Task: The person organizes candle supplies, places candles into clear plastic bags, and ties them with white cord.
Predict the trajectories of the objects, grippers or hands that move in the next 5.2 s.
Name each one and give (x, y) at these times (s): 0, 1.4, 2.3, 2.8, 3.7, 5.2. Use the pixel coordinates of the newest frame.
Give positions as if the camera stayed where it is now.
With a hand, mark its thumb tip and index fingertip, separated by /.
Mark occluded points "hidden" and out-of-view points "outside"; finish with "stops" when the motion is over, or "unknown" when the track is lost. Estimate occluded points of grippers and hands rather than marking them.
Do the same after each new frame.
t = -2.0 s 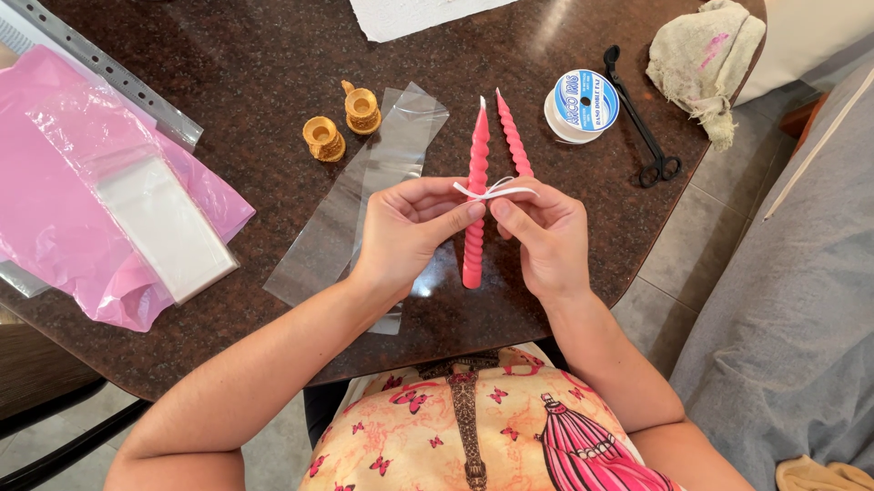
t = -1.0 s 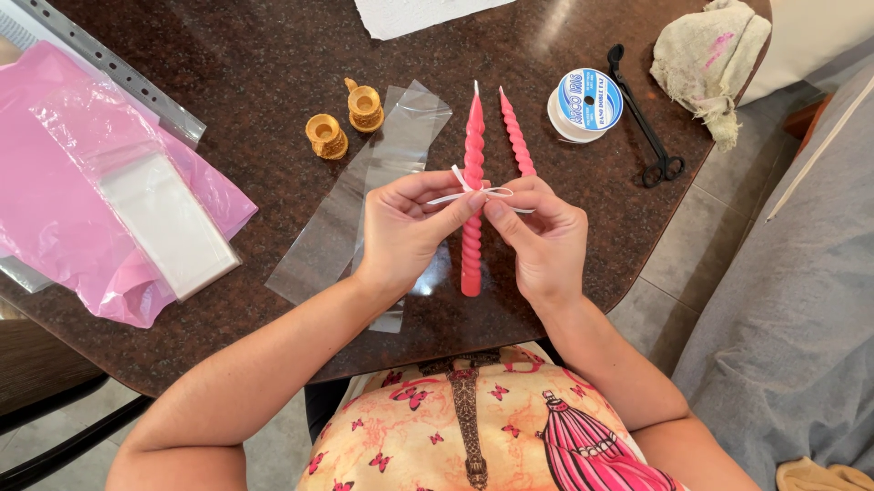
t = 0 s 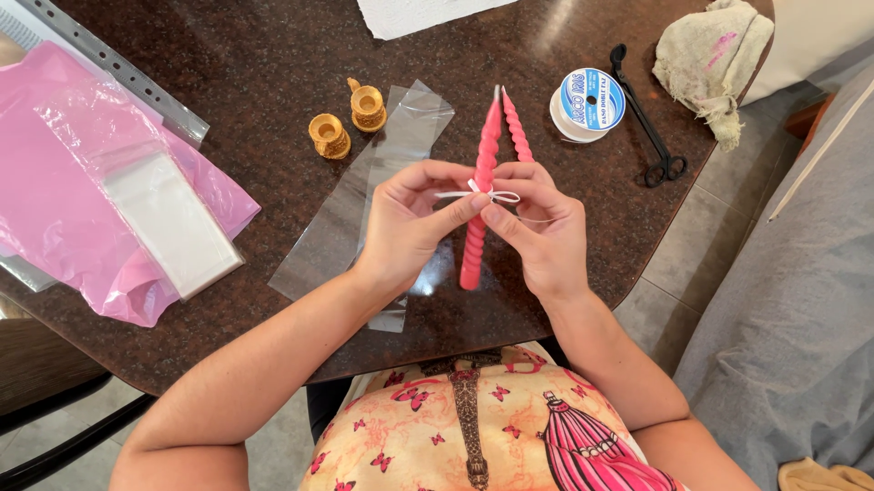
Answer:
pink twisted candle with white bow: (482, 192) (512, 188) (483, 187) (482, 186) (477, 181) (478, 177)
left hand: (487, 198)/(475, 173) (497, 204)/(495, 182) (475, 187)/(472, 182) (470, 183)/(466, 177) (490, 197)/(479, 172) (474, 190)/(470, 170)
right hand: (479, 209)/(488, 183) (505, 193)/(514, 184) (482, 197)/(494, 192) (504, 196)/(508, 198) (486, 205)/(492, 206) (481, 184)/(495, 182)

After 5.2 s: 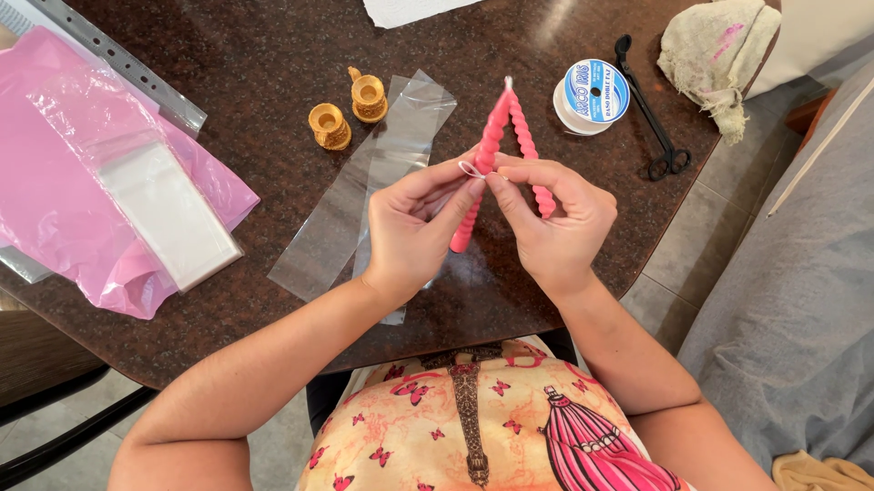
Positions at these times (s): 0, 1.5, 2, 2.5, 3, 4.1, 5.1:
pink twisted candle with white bow: (482, 169) (479, 168) (518, 148) (529, 127) (510, 142) (444, 155) (575, 140)
long clear plastic bag: (350, 199) (350, 199) (350, 199) (350, 199) (350, 199) (350, 199) (363, 182)
left hand: (478, 182)/(474, 163) (485, 186)/(451, 132) (420, 125)/(417, 94) (394, 98)/(402, 92) (427, 126)/(448, 118) (465, 157)/(460, 144) (420, 107)/(426, 74)
right hand: (485, 176)/(500, 175) (504, 176)/(509, 148) (527, 112)/(525, 96) (546, 72)/(542, 62) (514, 95)/(507, 75) (544, 118)/(507, 123) (595, 107)/(594, 92)

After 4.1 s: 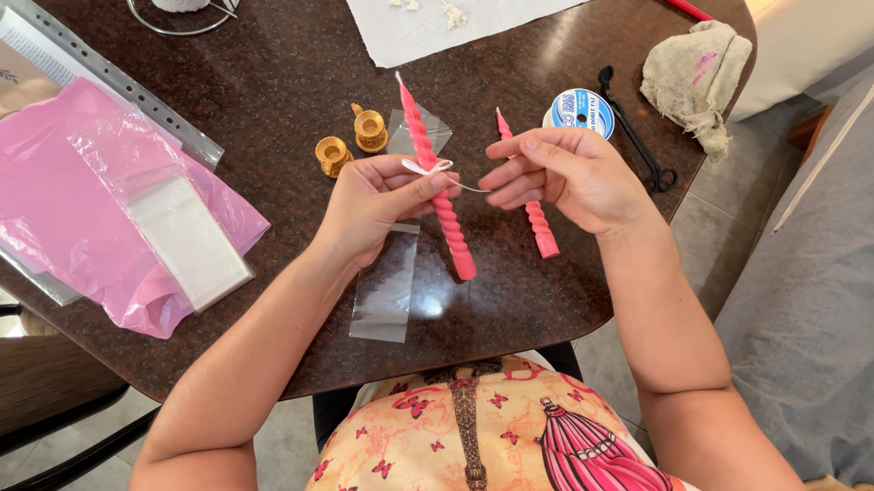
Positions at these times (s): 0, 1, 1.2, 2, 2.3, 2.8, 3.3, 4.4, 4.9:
pink twisted candle with white bow: (434, 179) (560, 152) (576, 141) outside hidden hidden hidden (401, 118) (458, 234)
long clear plastic bag: (412, 136) (366, 206) (368, 215) (338, 210) (321, 191) (329, 169) (379, 196) (293, 230) (267, 244)
left hand: (452, 180)/(449, 169) (418, 136)/(422, 107) (431, 136)/(427, 134) (405, 123)/(391, 112) (384, 89)/(362, 88) (404, 110)/(393, 59) (401, 132)/(372, 162) (271, 229)/(268, 231) (267, 193)/(254, 201)
right hand: (523, 143)/(492, 149) (567, 132)/(566, 119) (572, 127)/(569, 118) outside (527, 104)/(527, 99) (451, 161)/(453, 156) (444, 178)/(444, 177) (455, 98)/(436, 91) (458, 176)/(463, 167)

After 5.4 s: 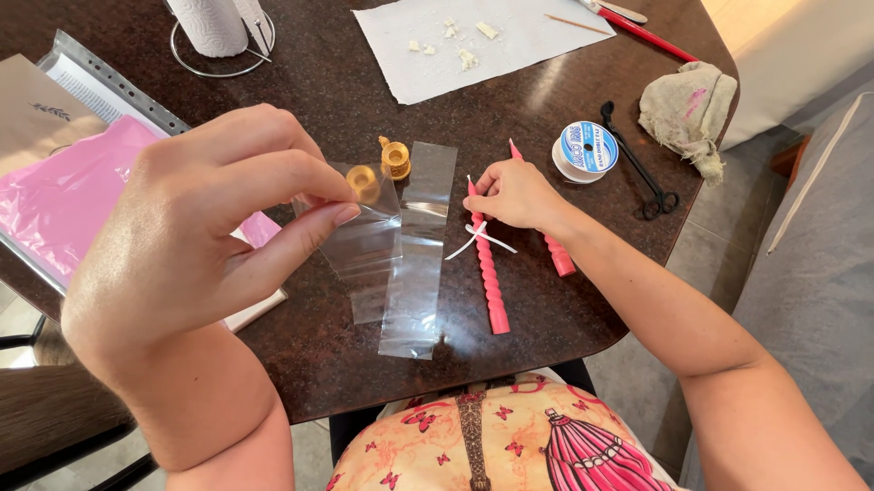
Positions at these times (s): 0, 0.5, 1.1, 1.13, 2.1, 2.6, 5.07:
long clear plastic bag: (363, 248) (370, 248) (379, 228) (380, 228) (378, 208) (378, 188) (406, 104)
red-handled paintbrush: (642, 34) (642, 34) (628, 19) (634, 22) outside outside (415, 73)
left hand: (344, 195)/(344, 208) (359, 195)/(353, 207) (367, 182)/(365, 185) (368, 182)/(365, 185) (375, 155)/(369, 162) (365, 137)/(369, 143) (388, 63)/(401, 59)
right hand: (467, 205)/(479, 205) (469, 211)/(478, 200) outside/(631, 48) (656, 2)/(642, 42) outside outside outside

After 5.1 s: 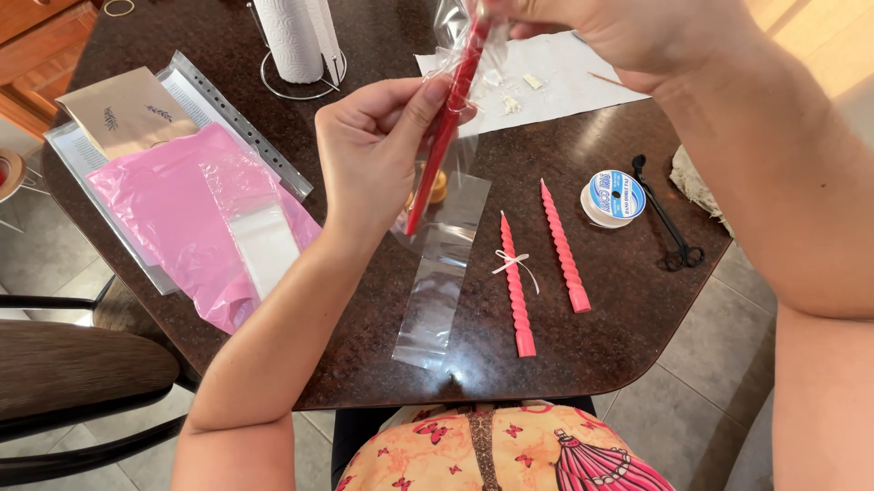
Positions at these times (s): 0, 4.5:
red-handled paintbrush: (456, 95) (608, 266)
right hand: (487, 9)/(485, 3) (522, 222)/(533, 231)

